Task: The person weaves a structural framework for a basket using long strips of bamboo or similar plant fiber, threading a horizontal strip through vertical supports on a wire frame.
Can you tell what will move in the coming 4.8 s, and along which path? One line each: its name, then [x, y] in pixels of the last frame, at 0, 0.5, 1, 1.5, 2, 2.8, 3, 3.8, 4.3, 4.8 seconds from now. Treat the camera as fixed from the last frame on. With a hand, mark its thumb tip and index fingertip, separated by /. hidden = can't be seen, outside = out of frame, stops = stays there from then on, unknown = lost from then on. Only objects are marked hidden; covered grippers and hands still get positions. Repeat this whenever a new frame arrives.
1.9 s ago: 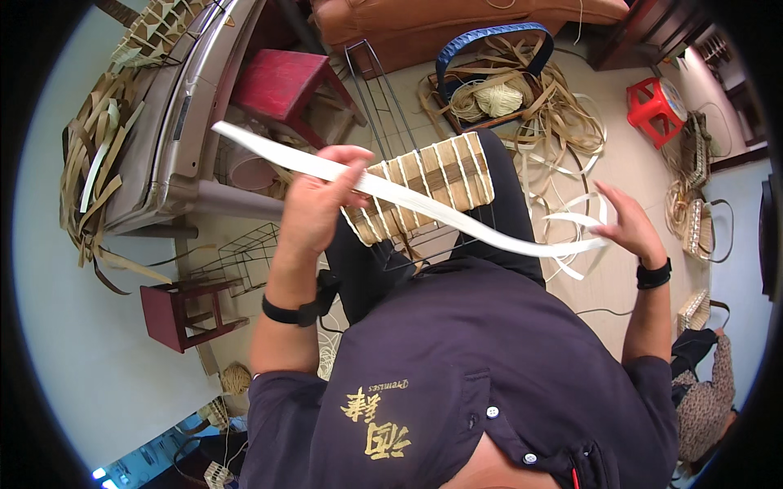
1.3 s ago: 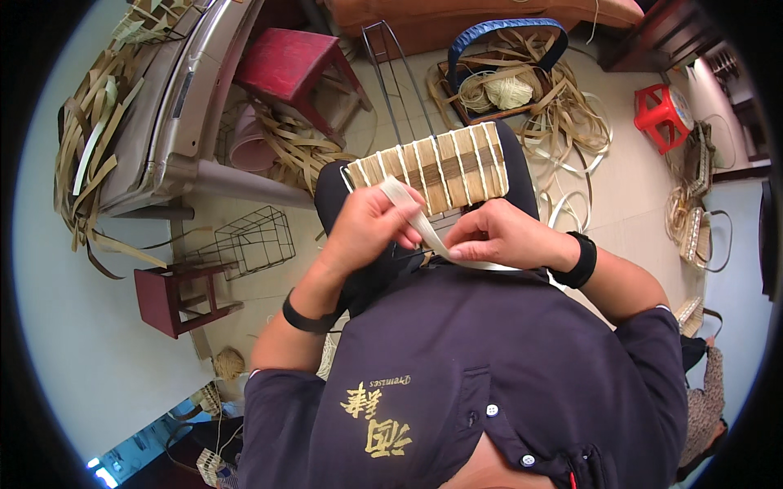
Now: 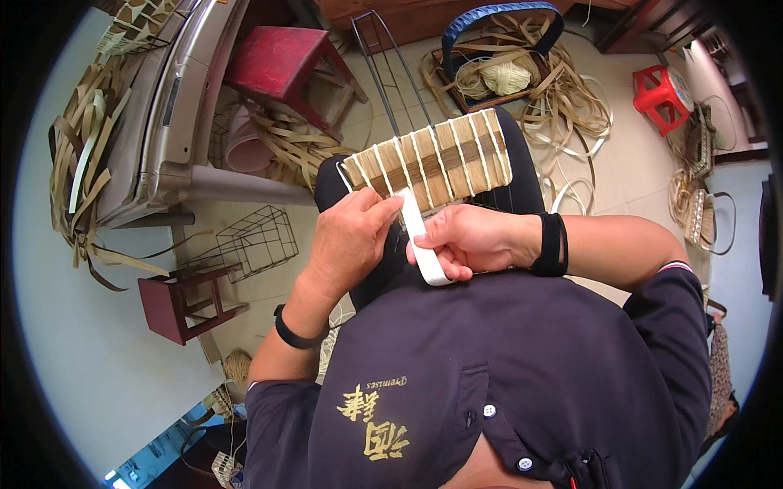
long cream weaving strip: [425, 254] [411, 238] [414, 240] [438, 230] [486, 225] [497, 177] [515, 117] [483, 100] [534, 114] [473, 231]
left hand: [391, 217]/[397, 205] [375, 173]/[379, 156] [383, 171]/[382, 159] [379, 180]/[378, 158] [408, 202]/[426, 186] [387, 184]/[397, 162] [397, 185]/[404, 164] [428, 206]/[438, 186] [425, 215]/[438, 196] [453, 184]/[472, 167]
right hand: [415, 237]/[412, 262] [403, 214]/[412, 239] [448, 279]/[439, 262] [454, 248]/[447, 250] [537, 272]/[500, 222] [589, 210]/[592, 211] [547, 168]/[548, 179] [507, 140]/[494, 92] [568, 98]/[559, 81] [492, 193]/[499, 193]

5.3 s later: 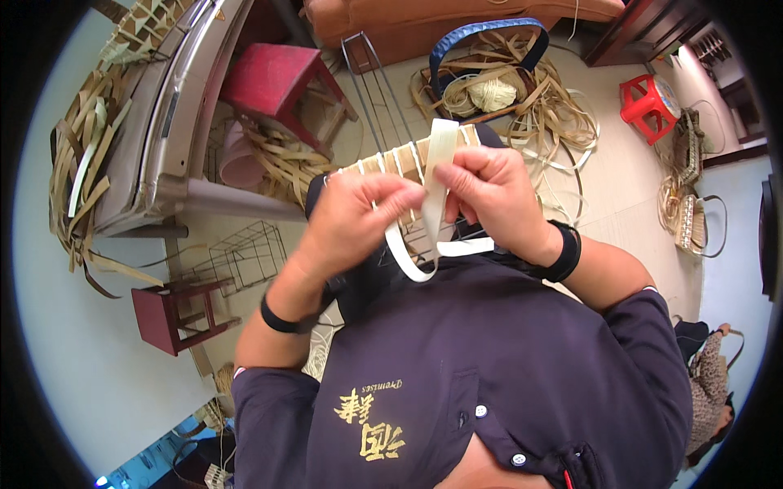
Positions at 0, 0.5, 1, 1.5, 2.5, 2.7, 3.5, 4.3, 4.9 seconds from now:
long cream weaving strip: [432, 226] [429, 253] [427, 251] [427, 253] [411, 241] [414, 228] stops
left hand: [415, 198]/[415, 196] [378, 186]/[378, 160] [392, 198]/[382, 176] [397, 202]/[382, 178] [387, 185]/[380, 172] [384, 180]/[378, 167] [380, 161]/[374, 156] [379, 206]/[374, 181] [386, 225]/[370, 231]
right hand: [437, 170]/[429, 182] [408, 220]/[416, 235] [412, 221]/[419, 231] [419, 234]/[434, 248] [402, 217]/[422, 242] [420, 251]/[442, 260] [397, 173]/[395, 151] [395, 167]/[390, 157] [392, 161]/[393, 155]

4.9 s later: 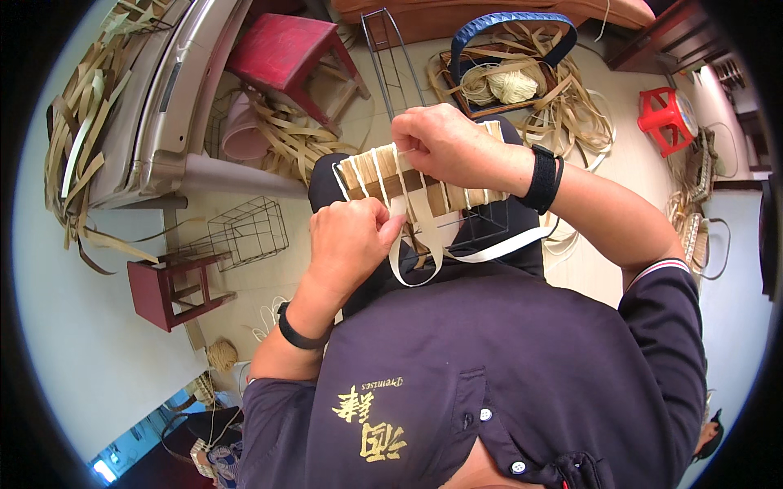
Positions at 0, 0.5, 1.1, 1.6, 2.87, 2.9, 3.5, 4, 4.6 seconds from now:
long cream weaving strip: [427, 224] [426, 225] [431, 224] [432, 224] [429, 221] [428, 220] [428, 221] [421, 210] [400, 146]
left hand: [397, 217]/[380, 221] [392, 218]/[389, 241] [399, 213]/[398, 235] [402, 211]/[387, 233] [381, 171]/[375, 157] [381, 171]/[376, 159] [382, 174]/[374, 165] [380, 176]/[373, 168] [383, 178]/[377, 171]
right hand: [410, 149]/[411, 143] [416, 144]/[409, 142] [398, 161]/[397, 156] [389, 163]/[392, 159] [402, 151]/[398, 142] [404, 146]/[399, 136] [413, 155]/[407, 141] [395, 106]/[398, 101] [382, 106]/[390, 104]

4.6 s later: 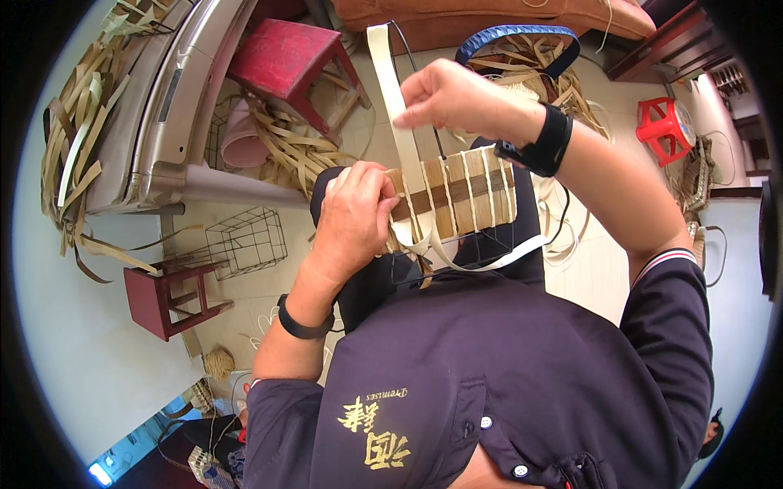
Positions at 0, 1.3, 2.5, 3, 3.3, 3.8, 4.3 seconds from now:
long cream weaving strip: [410, 165] [410, 150] [406, 143] [409, 123] [405, 133] [423, 147] [425, 176]
left hand: [391, 197]/[386, 190] [389, 192]/[381, 183] [399, 139]/[403, 136] [412, 149]/[404, 150] [407, 145]/[399, 149] [417, 160]/[406, 147] [422, 175]/[418, 153]
right hand: [392, 123]/[399, 121] [397, 93]/[399, 98] [408, 129]/[374, 127] [434, 4]/[422, 15] [502, 54]/[501, 57] [444, 154]/[437, 148] [447, 173]/[424, 167]

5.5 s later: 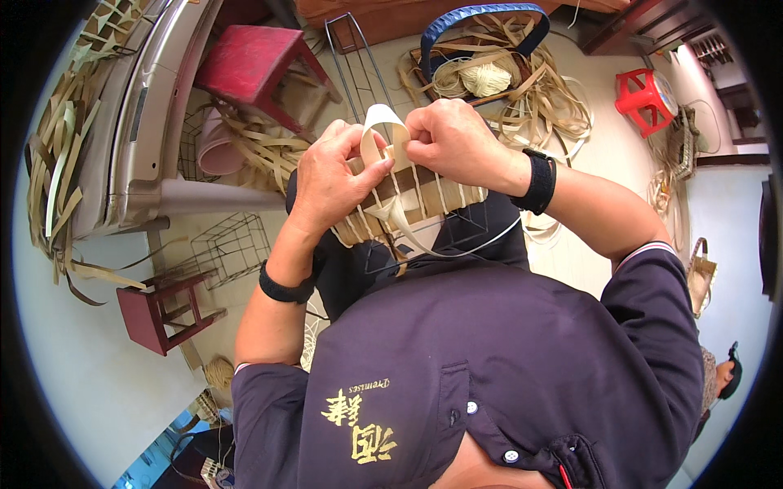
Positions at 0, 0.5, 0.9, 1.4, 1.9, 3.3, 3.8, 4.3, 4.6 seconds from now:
long cream weaving strip: [391, 153] [392, 154] [394, 146] [410, 208] [410, 211] [417, 224] [414, 226] [410, 214] [407, 210]
left hand: [387, 162]/[377, 147] [386, 160]/[374, 145] [374, 157]/[375, 133] [384, 160]/[389, 135] [388, 168]/[386, 158] [384, 220]/[366, 185] [386, 212]/[365, 192] [387, 209]/[390, 188] [389, 213]/[394, 198]
right hand: [412, 141]/[416, 140] [430, 214]/[422, 201] [416, 225]/[422, 220] [448, 284]/[446, 276] [440, 288]/[443, 276] [399, 177]/[382, 167] [392, 178]/[383, 164] [445, 256]/[428, 248] [430, 258]/[422, 246]

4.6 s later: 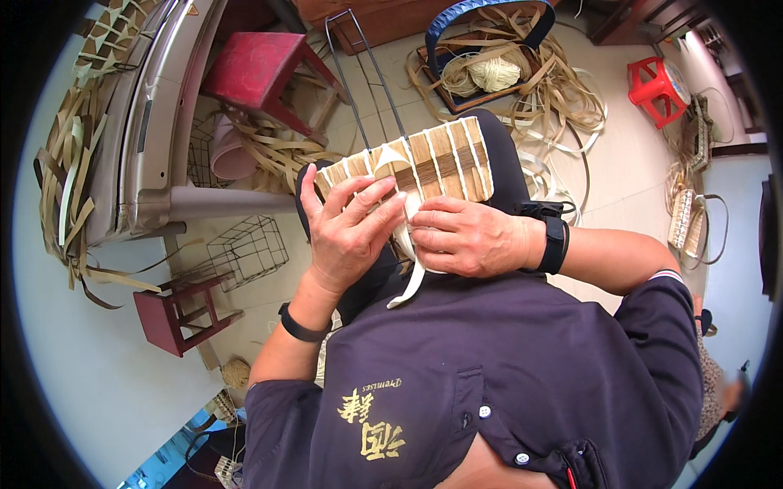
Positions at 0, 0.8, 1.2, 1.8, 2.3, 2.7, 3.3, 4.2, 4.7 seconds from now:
long cream weaving strip: [412, 210] [415, 220] [410, 219] [405, 221] [407, 212] [406, 210] [406, 206] [392, 151] [390, 147]
left hand: [395, 214]/[399, 199] [382, 206]/[379, 192] [402, 262]/[416, 255] [403, 249]/[402, 270] [365, 167]/[364, 157] [368, 161]/[362, 157] [365, 150]/[360, 141] [340, 108]/[337, 110] [370, 139]/[352, 153]
right hand: [437, 259]/[428, 248] [451, 261]/[445, 257] [452, 257]/[432, 262] [414, 254]/[400, 253] [424, 262]/[395, 244] [423, 248]/[398, 238] [386, 117]/[383, 109] [385, 111]/[359, 99] [401, 143]/[347, 74]

